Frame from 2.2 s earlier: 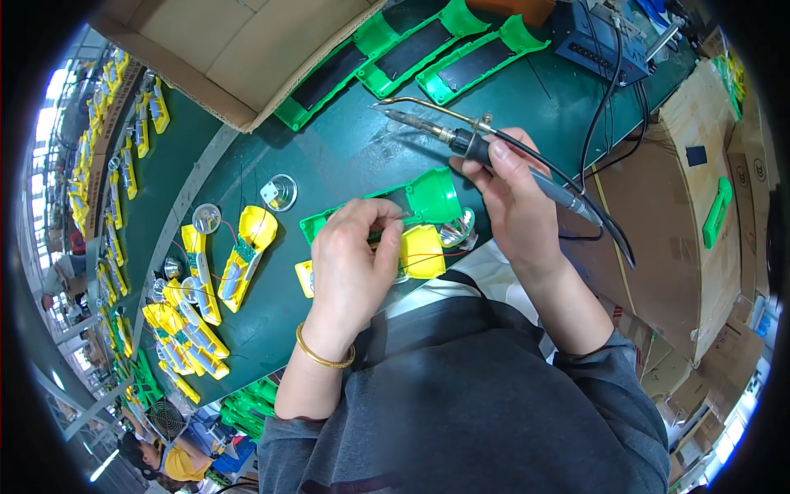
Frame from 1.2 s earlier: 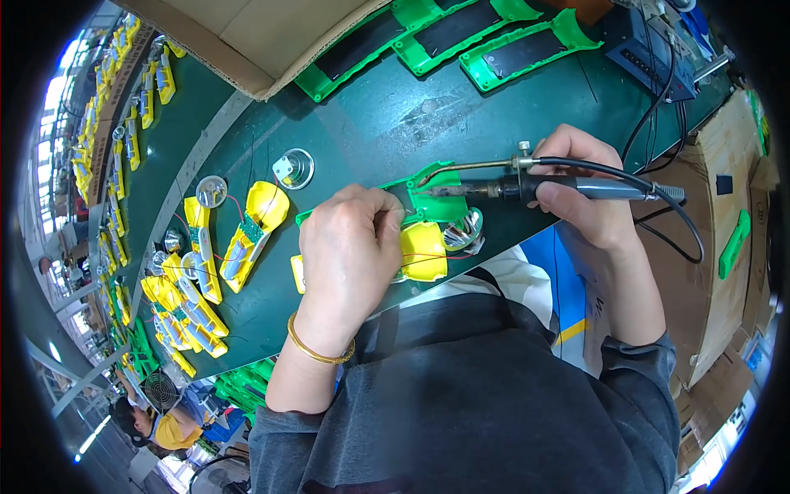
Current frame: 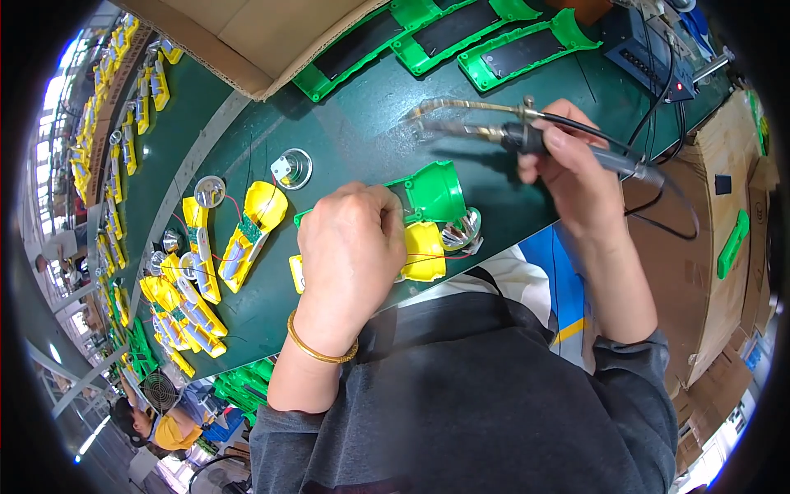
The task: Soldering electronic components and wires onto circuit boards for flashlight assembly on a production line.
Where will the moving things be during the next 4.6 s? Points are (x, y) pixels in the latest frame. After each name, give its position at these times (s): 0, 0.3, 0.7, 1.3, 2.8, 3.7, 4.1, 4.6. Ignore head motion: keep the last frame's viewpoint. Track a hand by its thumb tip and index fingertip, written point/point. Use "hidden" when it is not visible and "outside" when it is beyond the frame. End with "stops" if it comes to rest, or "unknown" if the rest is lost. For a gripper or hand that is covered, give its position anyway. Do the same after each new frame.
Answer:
soldering iron with solder feeder: (525, 138) (468, 140) (476, 143) (524, 143) (550, 122) (559, 112) (554, 115) (563, 77)
green flashlight shell with black panel: (400, 194) (400, 194) (400, 194) (400, 194) (140, 156) (139, 194) stops
yellow flashlight body with battery and circuit board: (410, 254) (410, 254) (410, 254) (410, 254) (153, 184) (151, 201) stops
yellow flashlight body with battery and circuit board: hidden hidden hidden hidden (137, 73) (171, 62) (164, 86) (335, 188)
yellow flashlight body with battery and circuit board: hidden hidden hidden hidden (161, 47) (179, 41) (179, 66) (301, 130)
left hand: (385, 214)/(385, 217) (385, 214)/(383, 222) (386, 217)/(386, 220) (331, 211)/(329, 196) (161, 159)/(130, 133) (199, 47)/(178, 56) (193, 81)/(179, 86) (348, 221)/(319, 168)
right hand: (541, 136)/(528, 136) (498, 140)/(482, 141) (507, 142)/(492, 146) (551, 145)/(535, 142) (577, 133)/(570, 122) (592, 137)/(577, 133) (570, 116)/(553, 116) (590, 86)/(571, 85)

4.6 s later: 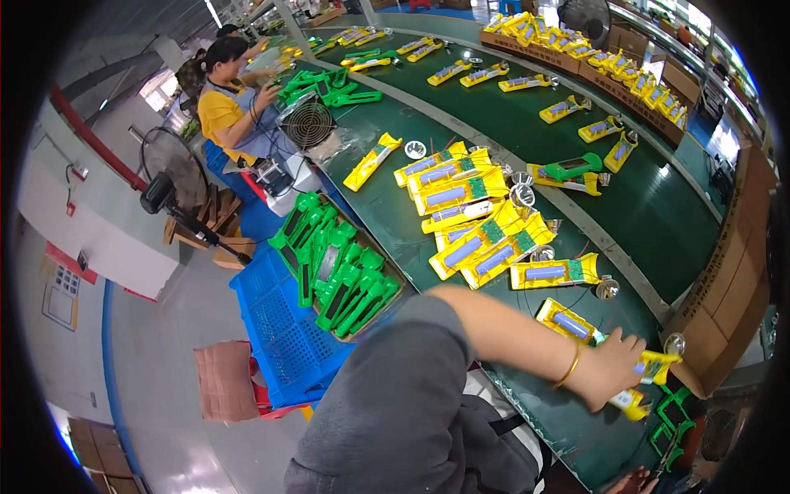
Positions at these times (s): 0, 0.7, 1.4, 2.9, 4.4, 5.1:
soldering iron with solder feeder: (660, 467) outside (640, 481) (622, 459) (628, 427) (623, 430)
yellow flashlight body with battery and circuit board: (578, 327) (578, 327) (581, 331) (553, 289) stops
yellow flashlight body with battery and circuit board: (625, 399) (594, 416) (613, 402) (549, 309) (552, 318) (552, 318)
yellow flashlight body with battery and circuit board: (649, 367) (629, 404) (636, 392) (636, 392) (581, 420) (582, 424)
left hand: (595, 402)/(624, 377) (579, 444)/(619, 412) (571, 339)/(602, 303) (512, 326)/(534, 294) (543, 420)/(573, 404) (570, 433)/(581, 429)
right hand: (659, 479)/(657, 471) outside outside/(645, 485) (624, 468)/(622, 463) (630, 442)/(629, 434) (625, 443)/(623, 434)

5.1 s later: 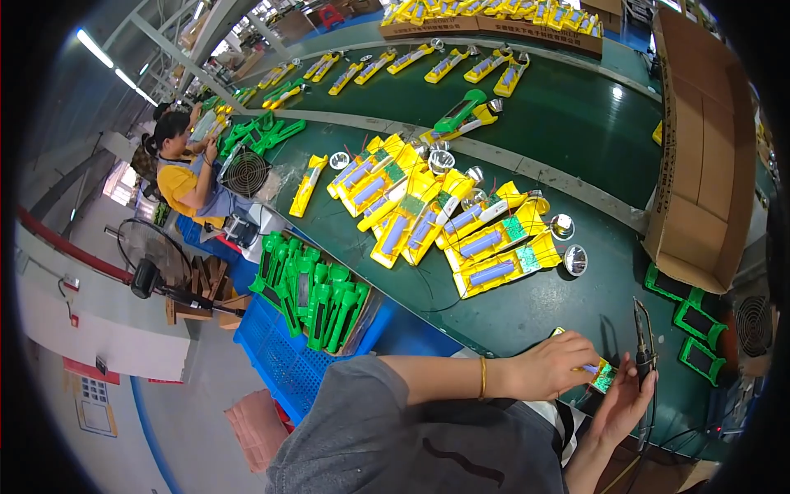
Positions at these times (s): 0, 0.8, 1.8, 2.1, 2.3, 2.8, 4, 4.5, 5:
soldering iron with solder feeder: (644, 362) (641, 359) (632, 351) (649, 381) (651, 365) (652, 364) (594, 430) (599, 430) (616, 428)
yellow flashlight body with battery and circuit board: (594, 369) (594, 363) (591, 355) (579, 351) (579, 345) (577, 343) (593, 366) stops
left hand: (579, 382)/(591, 375) (588, 376)/(597, 376) (582, 382)/(592, 378) (595, 392)/(601, 381) (591, 393)/(595, 382) (596, 382)/(595, 374) (586, 369)/(588, 368) stops
right hand: (652, 376)/(647, 367) (647, 374)/(645, 363) (640, 369)/(638, 353) (655, 391)/(640, 381) (655, 377)/(640, 368) (658, 377)/(645, 364) (592, 441)/(601, 437) (594, 438)/(605, 434) (615, 436)/(620, 432)

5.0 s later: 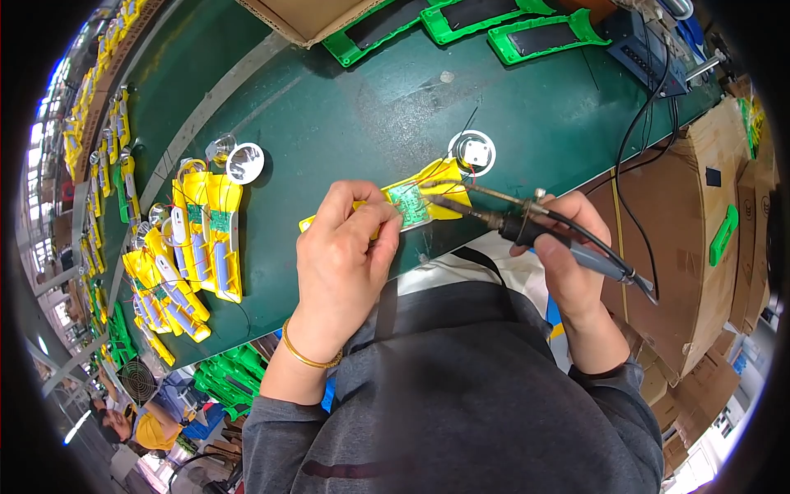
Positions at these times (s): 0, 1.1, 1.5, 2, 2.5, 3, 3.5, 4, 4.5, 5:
soldering iron with solder feeder: (518, 228) (420, 164) (422, 162) (420, 166) (532, 173) (522, 198) (530, 211) (508, 223) (512, 221) (606, 171)
yellow flashlight body with battery and circuit board: (397, 205) (386, 202) (378, 215) (378, 215) (393, 199) (401, 202) (400, 204) (400, 200) (399, 202) (408, 207)
left hand: (390, 219)/(388, 215) (381, 244)/(401, 220) (360, 270)/(358, 250) (394, 278)/(401, 268) (386, 223)/(384, 215) (384, 226)/(391, 218) (394, 228)/(391, 219) (392, 227)/(390, 220) (393, 228)/(391, 221) (397, 227)/(398, 212)
right hand: (526, 240)/(533, 223) (447, 169)/(436, 158) (455, 163)/(443, 154) (447, 169)/(439, 160) (563, 179)/(547, 161) (550, 205)/(534, 187) (541, 221)/(550, 203) (526, 235)/(532, 212) (524, 227)/(535, 211) (634, 175)/(613, 165)

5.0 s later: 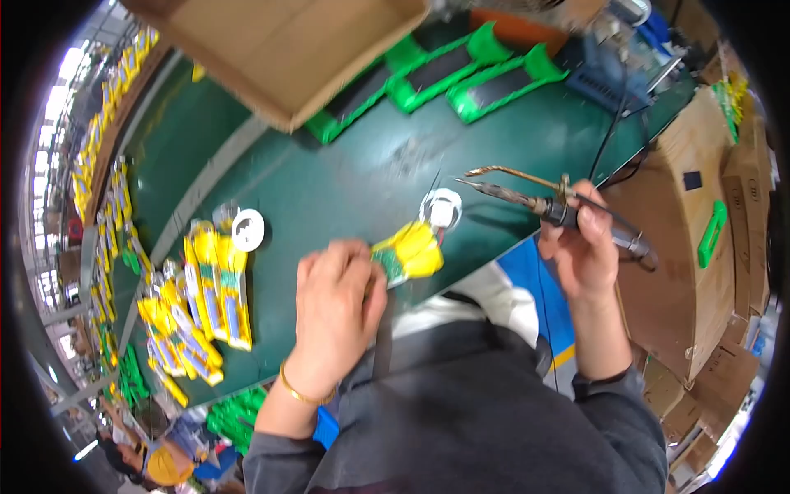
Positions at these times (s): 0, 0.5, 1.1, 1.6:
soldering iron with solder feeder: (559, 212) (621, 198) (579, 203) (507, 167)
green flashlight shell with black panel: (504, 85) (472, 83) (357, 215) (357, 215)
left hand: (376, 284)/(374, 273) (454, 120)/(455, 109) (435, 229)/(428, 215) (350, 255)/(347, 244)
right hand: (585, 213)/(568, 205) (646, 208)/(621, 189) (611, 210)/(582, 196) (538, 171)/(514, 161)

